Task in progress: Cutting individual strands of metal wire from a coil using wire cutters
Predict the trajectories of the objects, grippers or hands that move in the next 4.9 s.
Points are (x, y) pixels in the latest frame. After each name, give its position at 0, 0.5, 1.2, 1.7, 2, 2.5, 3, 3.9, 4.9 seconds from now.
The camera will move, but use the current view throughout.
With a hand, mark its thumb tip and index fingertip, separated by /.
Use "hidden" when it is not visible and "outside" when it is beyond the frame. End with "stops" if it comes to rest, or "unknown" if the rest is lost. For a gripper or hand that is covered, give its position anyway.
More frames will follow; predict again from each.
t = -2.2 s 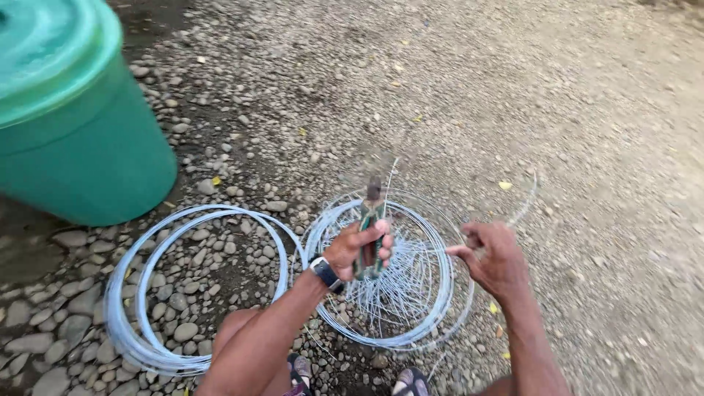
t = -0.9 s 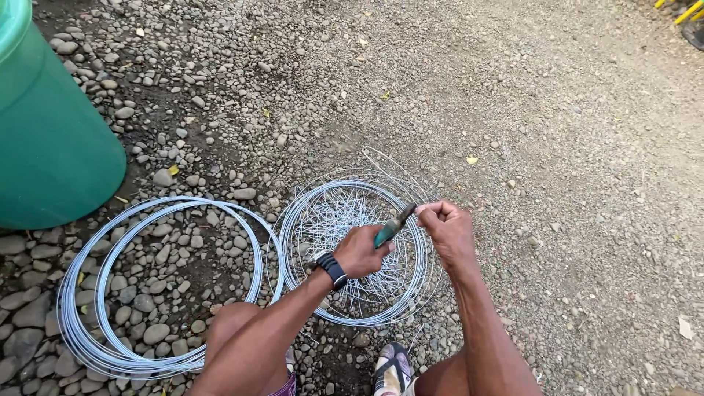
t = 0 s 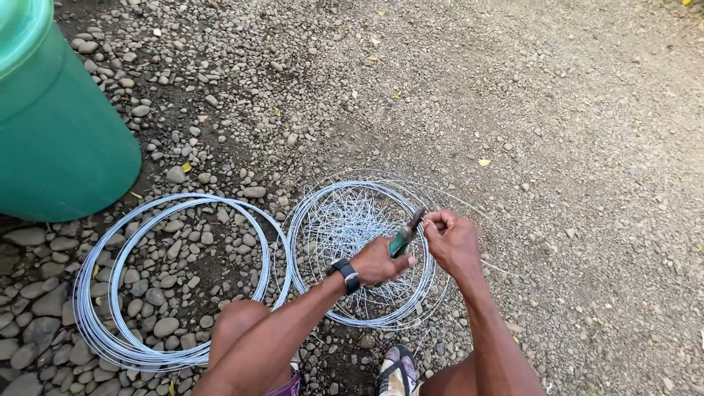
green-handled wire cutters: (405, 234) (400, 243) (394, 240) (399, 255) (407, 246) (406, 245) (320, 184) (326, 186) (333, 193)
loose strand of metal wire: (431, 220) (426, 231) (424, 220) (423, 208) (419, 210) (436, 202) (369, 216) (375, 219) (460, 231)
left hand: (411, 258)/(403, 262) (407, 264)/(394, 264) (401, 262)/(390, 272) (402, 278)/(392, 279) (426, 257)/(424, 259) (427, 253)/(422, 255) (333, 178)/(338, 179) (338, 181)/(349, 186) (350, 202)/(352, 205)
right hand: (428, 225)/(424, 225) (425, 239)/(421, 243) (425, 227)/(418, 234) (427, 213)/(417, 202) (422, 209)/(414, 206) (434, 204)/(430, 187) (403, 242)/(390, 240) (404, 245)/(403, 257) (429, 235)/(432, 236)

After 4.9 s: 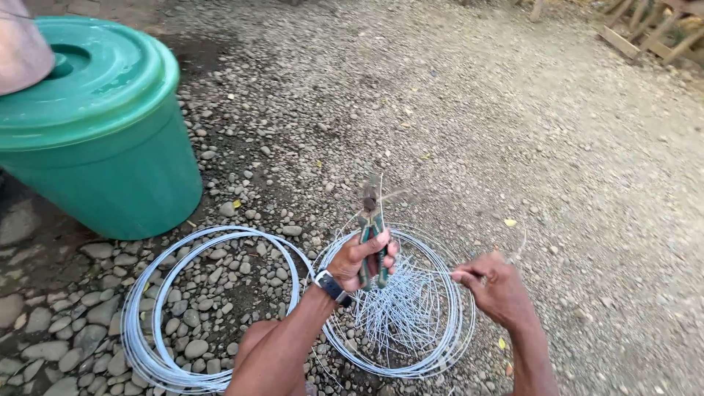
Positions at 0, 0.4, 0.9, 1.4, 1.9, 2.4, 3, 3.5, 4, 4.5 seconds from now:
green-handled wire cutters: (372, 228) (403, 281) (394, 255) (424, 269) (433, 277) (431, 296) (441, 301) (439, 301) (438, 299) (429, 307)
loose strand of metal wire: (484, 275) (488, 254) (465, 243) (453, 245) (452, 253) (454, 271) (464, 285) (463, 286) (463, 276) (495, 250)
left hand: (386, 236)/(386, 240) (412, 295)/(405, 299) (398, 274)/(394, 275) (424, 290)/(413, 289) (431, 299)/(427, 298) (447, 314)/(435, 321) (445, 322)/(435, 323) (452, 321)/(441, 328) (429, 314)/(424, 320) (427, 327)/(419, 327)
right hand: (454, 276)/(458, 278) (450, 273)/(475, 246) (472, 259)/(468, 249) (462, 260)/(458, 252) (459, 267)/(456, 260) (460, 277)/(457, 283) (468, 289)/(468, 306) (471, 287)/(470, 301) (465, 274)/(464, 281) (496, 250)/(498, 246)

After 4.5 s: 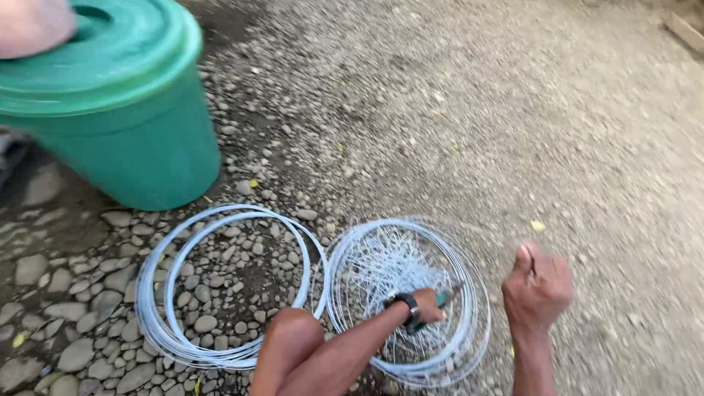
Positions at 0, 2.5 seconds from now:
green-handled wire cutters: (442, 298) (366, 203)
loose strand of metal wire: (523, 249) (444, 165)
left hand: (438, 318)/(430, 317) (378, 216)/(375, 214)
right hand: (524, 249)/(527, 245) (583, 195)/(571, 195)

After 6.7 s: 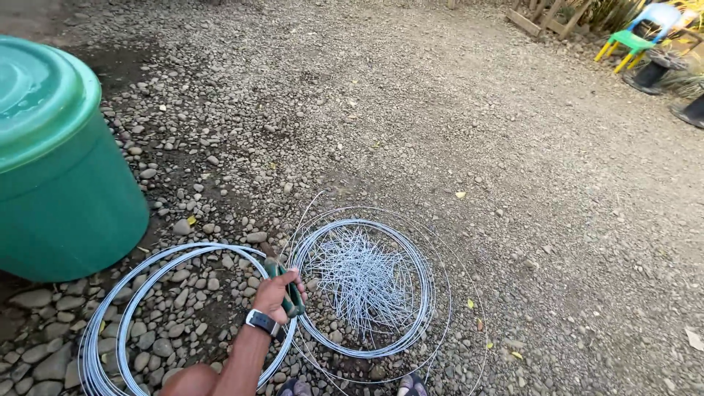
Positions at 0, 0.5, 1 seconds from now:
green-handled wire cutters: (283, 284) (302, 284) (317, 274)
loose strand of metal wire: (295, 240) (323, 237) (343, 232)
left hand: (295, 272)/(295, 282) (316, 280)/(315, 284) (336, 271)/(332, 268)

